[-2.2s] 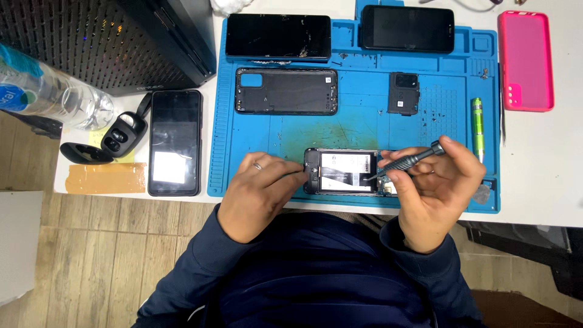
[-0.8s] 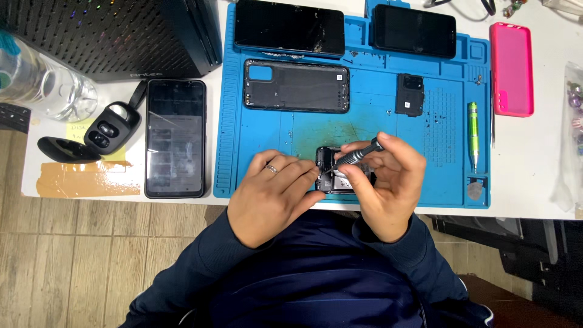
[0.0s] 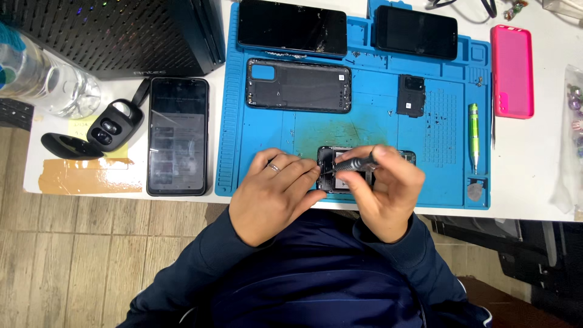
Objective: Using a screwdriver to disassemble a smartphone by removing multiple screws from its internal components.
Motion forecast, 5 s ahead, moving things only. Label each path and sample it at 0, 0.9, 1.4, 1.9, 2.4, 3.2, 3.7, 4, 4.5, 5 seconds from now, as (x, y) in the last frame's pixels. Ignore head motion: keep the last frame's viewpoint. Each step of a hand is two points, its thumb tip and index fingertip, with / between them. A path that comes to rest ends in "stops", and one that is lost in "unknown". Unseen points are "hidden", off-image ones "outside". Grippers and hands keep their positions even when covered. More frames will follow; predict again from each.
dark gray precision screwdriver: (355, 164) (351, 168) (345, 169) (345, 172) (345, 173) (440, 168) (437, 173) (435, 173) stops
left hand: (326, 191)/(319, 171) (326, 192)/(319, 173) (326, 191)/(320, 172) (326, 193)/(319, 173) (326, 192)/(319, 172) (283, 149)/(288, 129) (292, 144)/(293, 145) (294, 140)/(294, 142) (329, 167)/(333, 171) (341, 171)/(340, 169)
right hand: (344, 171)/(381, 144) (339, 174)/(370, 157) (343, 175)/(364, 156) (343, 176)/(362, 156) (338, 180)/(361, 158) (427, 165)/(488, 160) (420, 176)/(477, 163) (417, 174)/(477, 162) (413, 176)/(471, 164) (409, 177)/(471, 164)

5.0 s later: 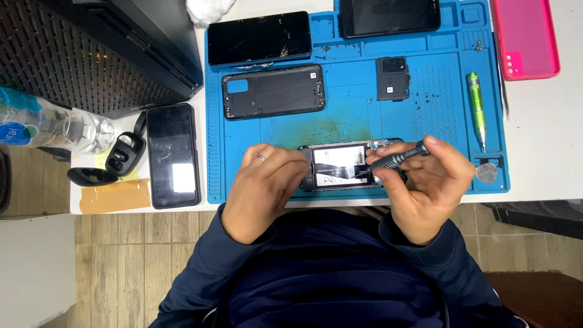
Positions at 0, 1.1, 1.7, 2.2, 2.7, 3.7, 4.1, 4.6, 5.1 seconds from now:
dark gray precision screwdriver: (394, 160) (393, 160) (390, 159) (404, 157) (399, 157) (325, 148) (323, 149) (314, 160) (308, 161)
left hand: (307, 169)/(307, 167) (300, 173)/(305, 175) (297, 178)/(306, 175) (298, 178)/(304, 177) (297, 179)/(302, 175) (310, 194)/(298, 149) stops
right hand: (376, 166)/(429, 145) (376, 166)/(424, 144) (374, 165)/(424, 143) (395, 161)/(454, 138) (389, 159)/(446, 140) (316, 160)/(342, 127) (314, 162)/(340, 129) (315, 169)/(325, 143) (311, 167)/(313, 147)

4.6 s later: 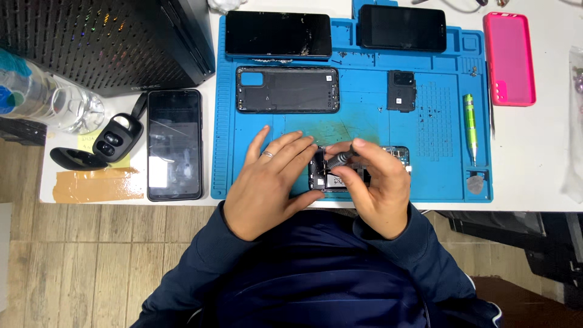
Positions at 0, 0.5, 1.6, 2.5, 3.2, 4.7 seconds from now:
dark gray precision screwdriver: (340, 159) (339, 160) (342, 159) (337, 163) (439, 155) (432, 161)
left hand: (324, 194)/(316, 148) (325, 193)/(319, 147) (327, 193)/(319, 147) (324, 193)/(319, 146) (269, 137)/(275, 120) (315, 177)/(319, 179)
right hand: (335, 169)/(359, 144) (337, 167)/(351, 146) (327, 169)/(356, 144) (337, 173)/(348, 150) (423, 155)/(486, 148) (410, 166)/(478, 152)

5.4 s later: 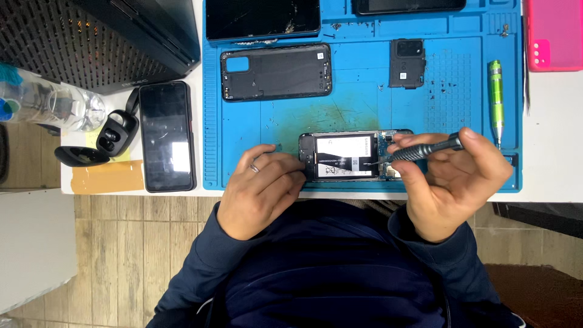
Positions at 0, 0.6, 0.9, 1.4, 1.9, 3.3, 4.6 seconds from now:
dark gray precision screwdriver: (416, 152) (415, 152) (412, 152) (412, 153) (339, 169) (301, 177) (298, 178)
right hand: (396, 157)/(466, 141) (392, 156)/(462, 140) (394, 156)/(458, 139) (394, 156)/(457, 140) (330, 180)/(370, 149) (301, 188)/(304, 170) (304, 184)/(306, 160)

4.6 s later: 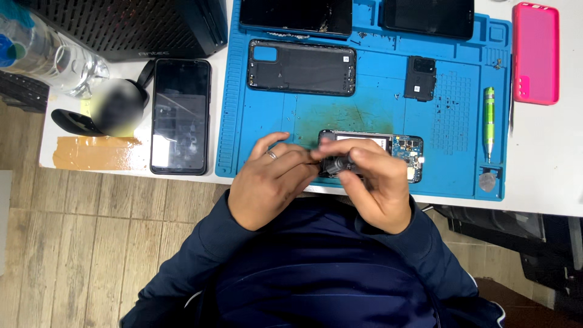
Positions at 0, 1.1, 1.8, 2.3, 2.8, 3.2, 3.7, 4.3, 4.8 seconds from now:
dark gray precision screwdriver: (337, 165) (456, 153) (469, 154) (466, 154) (468, 153) (468, 153) (468, 153) (466, 153) (462, 153)
left hand: (317, 171)/(316, 170) (288, 143)/(297, 131) (285, 123)/(298, 118) (314, 127)/(317, 133) (330, 169)/(337, 174) (334, 170)/(338, 173) (335, 173)/(338, 171) (338, 174)/(339, 177) (334, 177)/(338, 182)
right hand: (337, 172)/(353, 146) (435, 155)/(507, 146) (455, 156)/(521, 142) (448, 157)/(515, 141) (451, 155)/(516, 140) (450, 157)/(515, 139) (448, 157)/(516, 141) (446, 155)/(513, 141) (445, 156)/(509, 140)

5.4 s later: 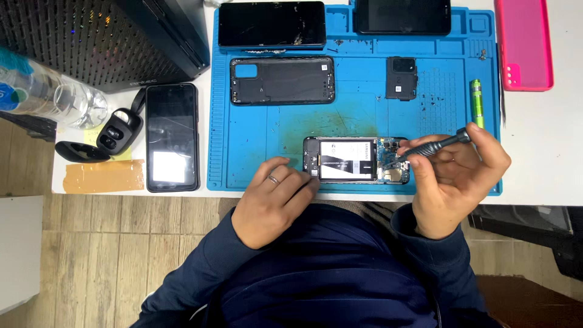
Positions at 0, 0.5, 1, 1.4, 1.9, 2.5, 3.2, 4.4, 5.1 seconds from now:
left hand: (311, 186)/(316, 183) (313, 187)/(315, 184) (310, 181)/(315, 186) (311, 181)/(315, 184) (314, 181)/(314, 178) (316, 181)/(315, 179) (318, 174)/(322, 175) (316, 177)/(320, 179) (309, 178)/(316, 180)

